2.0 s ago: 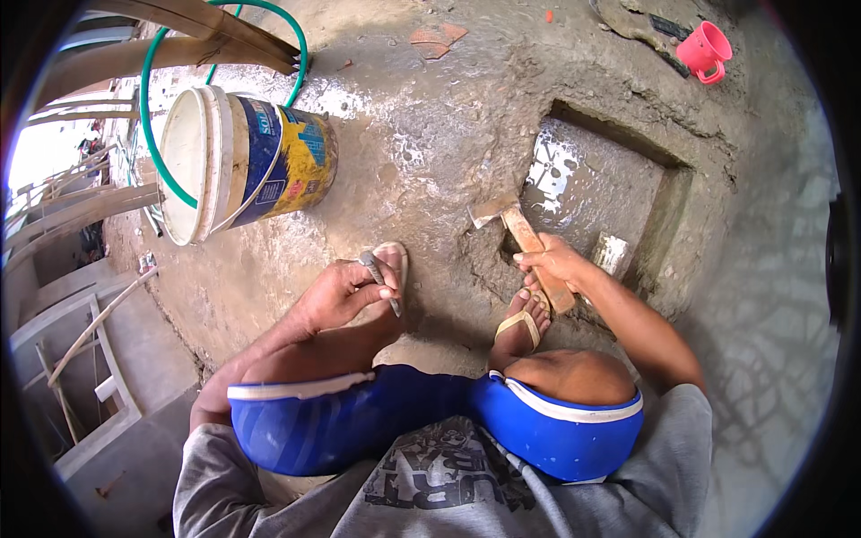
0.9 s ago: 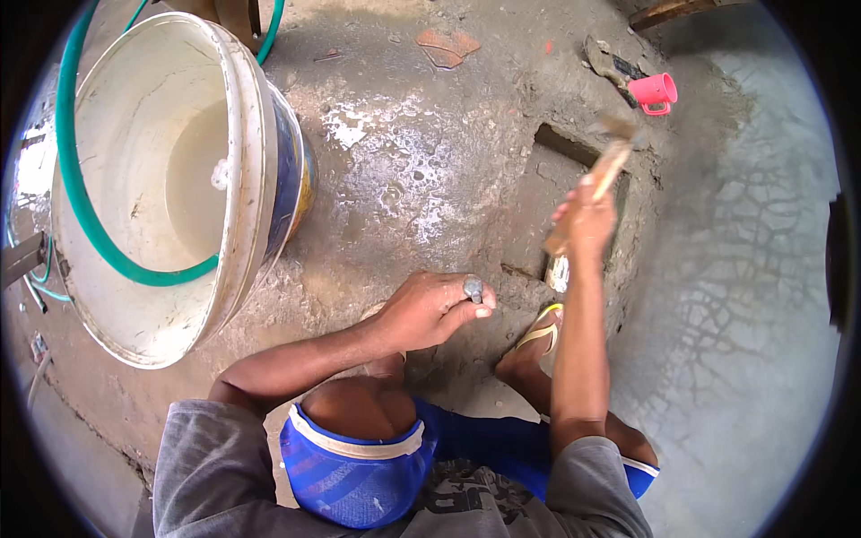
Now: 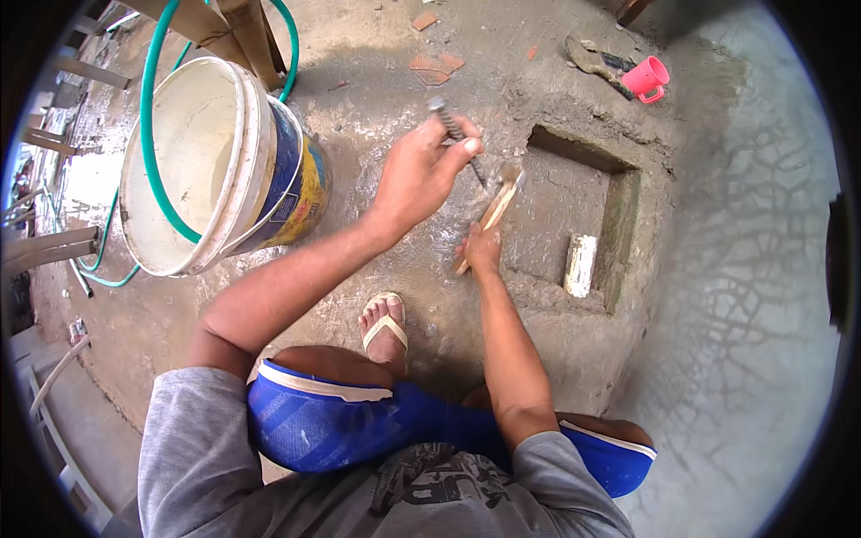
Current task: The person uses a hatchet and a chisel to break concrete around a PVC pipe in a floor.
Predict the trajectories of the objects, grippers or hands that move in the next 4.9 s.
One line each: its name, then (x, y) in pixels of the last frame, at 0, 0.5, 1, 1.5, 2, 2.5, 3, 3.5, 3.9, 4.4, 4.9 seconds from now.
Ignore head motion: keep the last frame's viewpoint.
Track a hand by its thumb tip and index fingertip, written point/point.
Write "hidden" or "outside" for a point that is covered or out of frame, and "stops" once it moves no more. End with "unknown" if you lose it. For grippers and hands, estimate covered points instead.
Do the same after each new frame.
wooden-handled hatchet: (496, 210) (505, 221) (525, 218) (517, 222) (505, 226) (500, 229) (519, 234) (579, 239) (582, 225) (557, 202) (768, 216)
metal chisel: (459, 140) (517, 79) (514, 105) (500, 113) (512, 115) (514, 106) (513, 108) (492, 162) (497, 172) (503, 173) (509, 174)
left hand: (469, 144)/(467, 139) (523, 80)/(517, 79) (523, 109)/(516, 106) (506, 115)/(501, 110) (522, 115)/(515, 112) (522, 110)/(517, 107) (523, 113)/(515, 111) (501, 163)/(494, 158) (503, 182)/(496, 175) (505, 184)/(497, 176) (508, 189)/(496, 181)
right hand: (492, 215)/(495, 217) (504, 222)/(512, 221) (501, 222)/(511, 223) (501, 223)/(509, 222) (490, 228)/(503, 227) (502, 238)/(515, 238) (492, 244)/(498, 247) (564, 237)/(560, 243) (568, 232)/(573, 231) (537, 218)/(545, 222) (723, 162)/(728, 173)

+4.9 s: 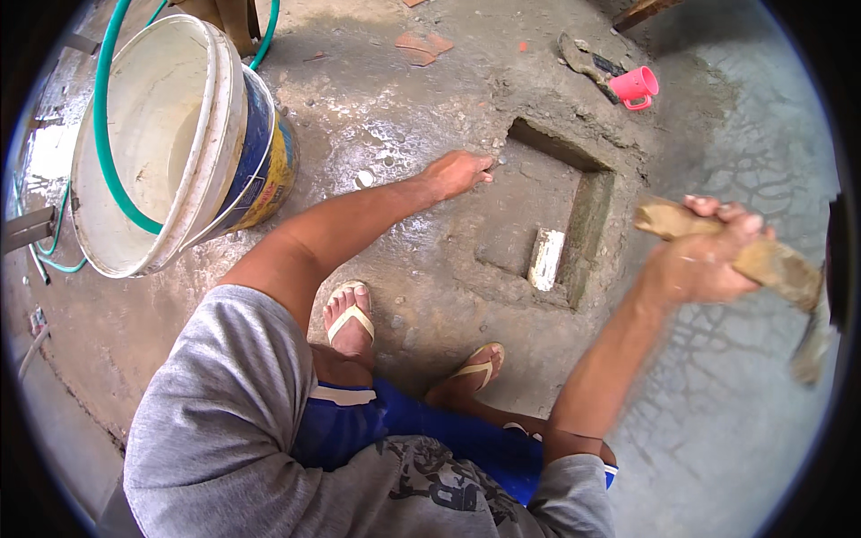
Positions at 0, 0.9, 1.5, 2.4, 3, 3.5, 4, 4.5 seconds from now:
wooden-handled hatchet: (760, 258) (574, 204) (549, 214) (537, 208) (626, 194) (632, 198) (560, 198) (534, 233)
metal chisel: (492, 164) (454, 151) (484, 158) (490, 173) (491, 173) (490, 173) (455, 151) (484, 151)
left hand: (490, 180)/(478, 170) (462, 143)/(459, 144) (487, 171)/(476, 160) (488, 183)/(479, 171) (492, 182)/(484, 172) (491, 183)/(482, 173) (468, 153)/(463, 149) (491, 154)/(485, 146)
right hand: (729, 201)/(728, 209) (547, 217)/(551, 223) (526, 222)/(530, 230) (524, 224)/(532, 222) (596, 199)/(603, 209) (571, 199)/(581, 203) (527, 212)/(535, 213) (508, 239)/(512, 239)

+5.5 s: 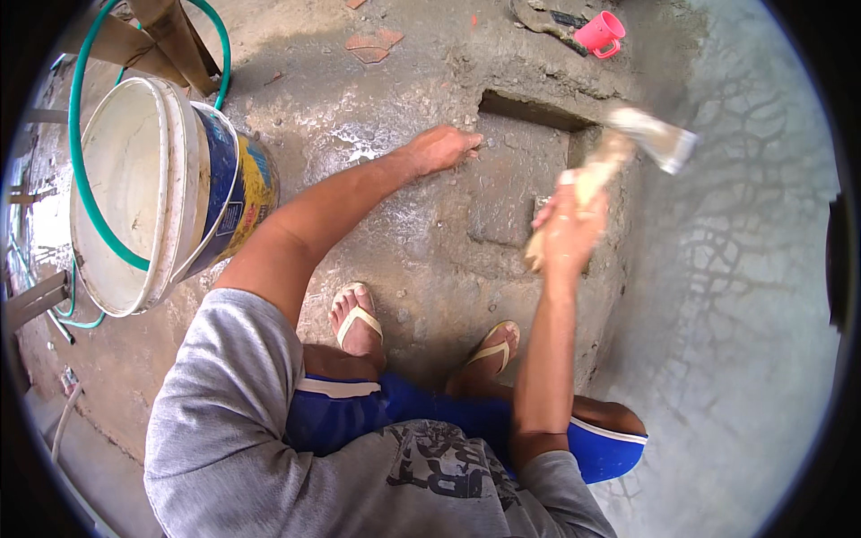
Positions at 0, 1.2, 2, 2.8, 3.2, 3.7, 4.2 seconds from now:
wooden-handled hatchet: (599, 172) (547, 202) (529, 174) (668, 171) (560, 191) (526, 194) (739, 256)
metal chisel: (475, 147) (451, 131) (462, 163) (452, 129) (461, 153) (476, 163) (477, 169)
left hand: (477, 151)/(470, 145) (454, 129)/(452, 129) (463, 176)/(450, 167) (460, 137)/(453, 133) (465, 164)/(459, 156) (476, 175)/(469, 168) (480, 177)/(471, 168)
right hand: (566, 179)/(571, 181) (521, 204)/(524, 205) (513, 194)/(518, 197) (617, 165)/(619, 163) (531, 202)/(531, 204) (507, 211)/(510, 220) (692, 211)/(692, 205)

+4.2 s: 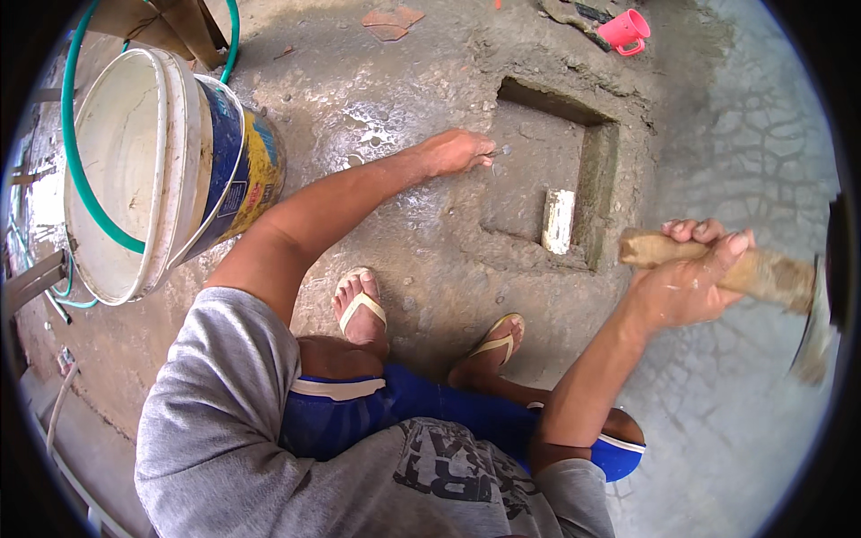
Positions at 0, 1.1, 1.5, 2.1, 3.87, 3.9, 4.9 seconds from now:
wooden-handled hatchet: (753, 272) (506, 191) (521, 183) (533, 204) (524, 174) (503, 185) (542, 185)
metal chisel: (490, 156) (485, 152) (487, 151) (469, 124) (485, 145) (483, 144) (472, 140)
left hand: (492, 165)/(483, 155) (486, 169)/(480, 159) (486, 163)/(477, 156) (469, 121)/(470, 122) (490, 151)/(479, 144) (490, 152)/(478, 144) (477, 151)/(468, 143)
right hand: (712, 222)/(711, 215) (515, 206)/(522, 209) (521, 203)/(530, 204) (516, 204)/(511, 214) (522, 192)/(530, 193) (509, 197)/(517, 197) (522, 196)/(516, 206)

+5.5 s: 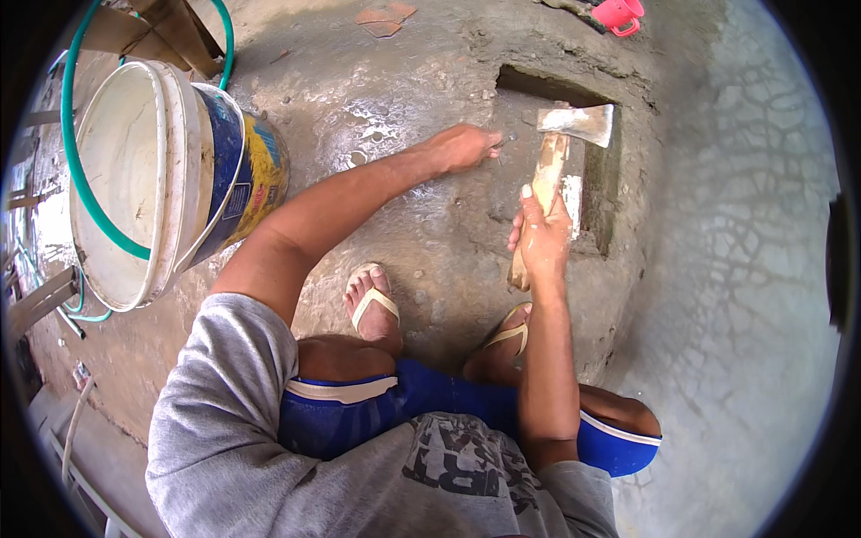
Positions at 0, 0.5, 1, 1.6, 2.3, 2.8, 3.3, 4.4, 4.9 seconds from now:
wooden-handled hatchet: (548, 175) (710, 220) (594, 182) (565, 169) (509, 182) (564, 174) (559, 161) (559, 158) (709, 196)
metal chisel: (500, 143) (499, 147) (496, 151) (483, 145) (475, 146) (460, 123) (470, 133) (455, 133) (488, 144)
left hand: (495, 151)/(483, 146) (495, 151)/(483, 151) (493, 157)/(486, 153) (484, 158)/(474, 152) (479, 154)/(468, 148) (465, 123)/(462, 124) (477, 142)/(462, 137) (465, 139)/(449, 139) (486, 153)/(474, 147)
right hand: (522, 191)/(522, 198) (655, 183)/(640, 186) (576, 189)/(584, 194) (550, 184)/(547, 185) (501, 197)/(509, 204) (539, 186)/(535, 194) (546, 176)/(539, 185) (537, 171)/(531, 183) (660, 182)/(655, 174)

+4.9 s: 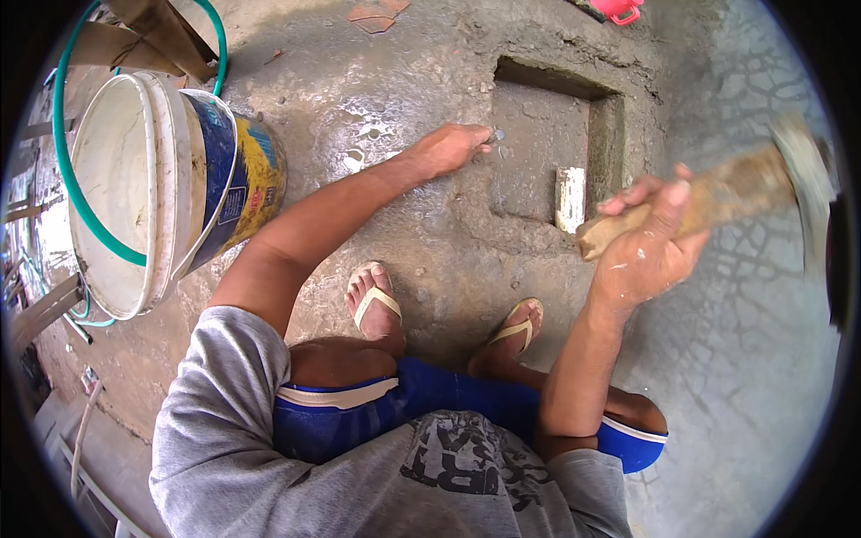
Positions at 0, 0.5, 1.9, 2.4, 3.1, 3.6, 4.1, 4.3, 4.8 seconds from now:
wooden-handled hatchet: (720, 195) (582, 163) (539, 169) (480, 189) (594, 125) (532, 121) (489, 135) (667, 87) (582, 68)
metal chisel: (491, 139) (446, 124) (416, 260) (307, 213) (339, 225) (422, 315) stops
left hand: (489, 148)/(477, 142) (464, 118)/(458, 119) (418, 251)/(422, 250) (338, 202)/(337, 197) (361, 225)/(363, 220) (402, 308)/(418, 296) (416, 308)/(424, 290) (412, 310)/(420, 290) (424, 317)/(427, 292)
right hand: (668, 180)/(663, 171) (559, 174)/(559, 183) (522, 195)/(534, 187) (469, 203)/(477, 206) (572, 139)/(568, 146) (516, 137)/(517, 146) (493, 146)/(492, 159) (629, 83)/(618, 93) (570, 87)/(567, 101)

